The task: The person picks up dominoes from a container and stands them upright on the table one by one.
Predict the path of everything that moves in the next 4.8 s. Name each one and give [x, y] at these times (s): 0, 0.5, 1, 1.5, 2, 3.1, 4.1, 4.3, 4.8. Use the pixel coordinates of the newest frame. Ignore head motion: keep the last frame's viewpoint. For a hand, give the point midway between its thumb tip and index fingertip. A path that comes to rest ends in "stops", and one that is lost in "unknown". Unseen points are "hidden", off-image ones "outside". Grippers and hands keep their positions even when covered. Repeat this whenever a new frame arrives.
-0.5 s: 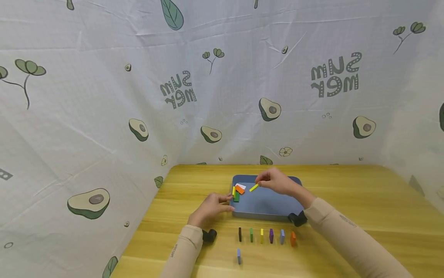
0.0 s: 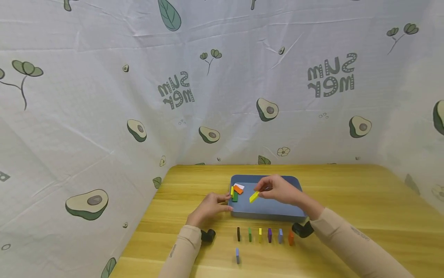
yellow domino: [254, 197] [256, 209] [252, 231] [249, 247] [248, 254] stops
right hand: [266, 196] [267, 206] [261, 228] [255, 245] [254, 253] [258, 244] [254, 191] [251, 186] [247, 180]

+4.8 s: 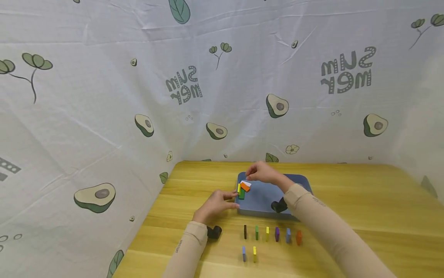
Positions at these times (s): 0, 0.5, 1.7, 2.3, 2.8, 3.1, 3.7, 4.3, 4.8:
orange domino: [245, 187] [245, 187] [244, 186] [244, 185] [245, 187] [246, 184] [251, 182] [255, 180] [259, 184]
right hand: [255, 178] [258, 181] [255, 190] [256, 191] [259, 189] [259, 187] [262, 181] [264, 179] [268, 183]

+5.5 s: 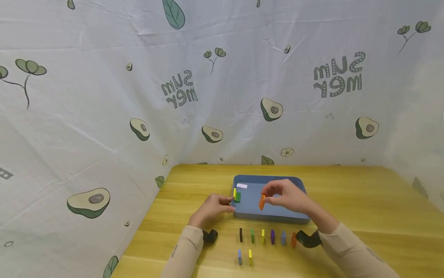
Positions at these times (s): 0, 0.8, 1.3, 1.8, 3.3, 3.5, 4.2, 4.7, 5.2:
orange domino: [262, 202] [265, 237] [265, 251] [265, 256] stops
right hand: [271, 202] [275, 237] [275, 252] [274, 257] [271, 262] [271, 263] [272, 260] [267, 246] [264, 203]

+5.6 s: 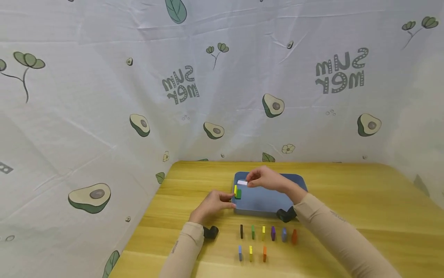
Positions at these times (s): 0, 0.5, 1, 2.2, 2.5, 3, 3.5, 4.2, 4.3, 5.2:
right hand: [255, 185] [254, 176] [255, 180] [257, 185] [256, 185] [256, 186] [256, 186] [256, 188] [256, 187] [259, 181]

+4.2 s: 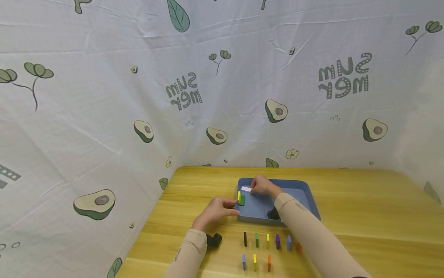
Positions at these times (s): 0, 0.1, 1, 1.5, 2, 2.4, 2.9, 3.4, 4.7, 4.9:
white domino: [246, 189] [246, 189] [250, 186] [253, 188] [257, 186] [260, 186] [262, 188] [264, 198] [279, 248] [280, 252]
right hand: [259, 194] [260, 194] [262, 187] [265, 187] [267, 184] [269, 184] [271, 187] [273, 197] [290, 249] [290, 255]

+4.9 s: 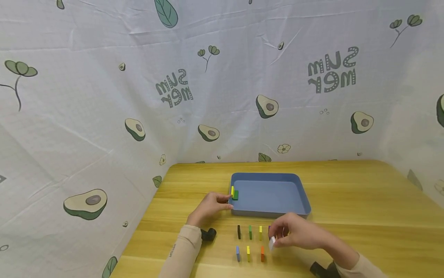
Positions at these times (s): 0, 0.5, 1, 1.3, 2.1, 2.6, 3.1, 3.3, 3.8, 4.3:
white domino: [272, 243] [273, 250] stops
right hand: [282, 245] [281, 253] [281, 255] [280, 257] [277, 238] [260, 200] [250, 190] [248, 188] [246, 188] [243, 189]

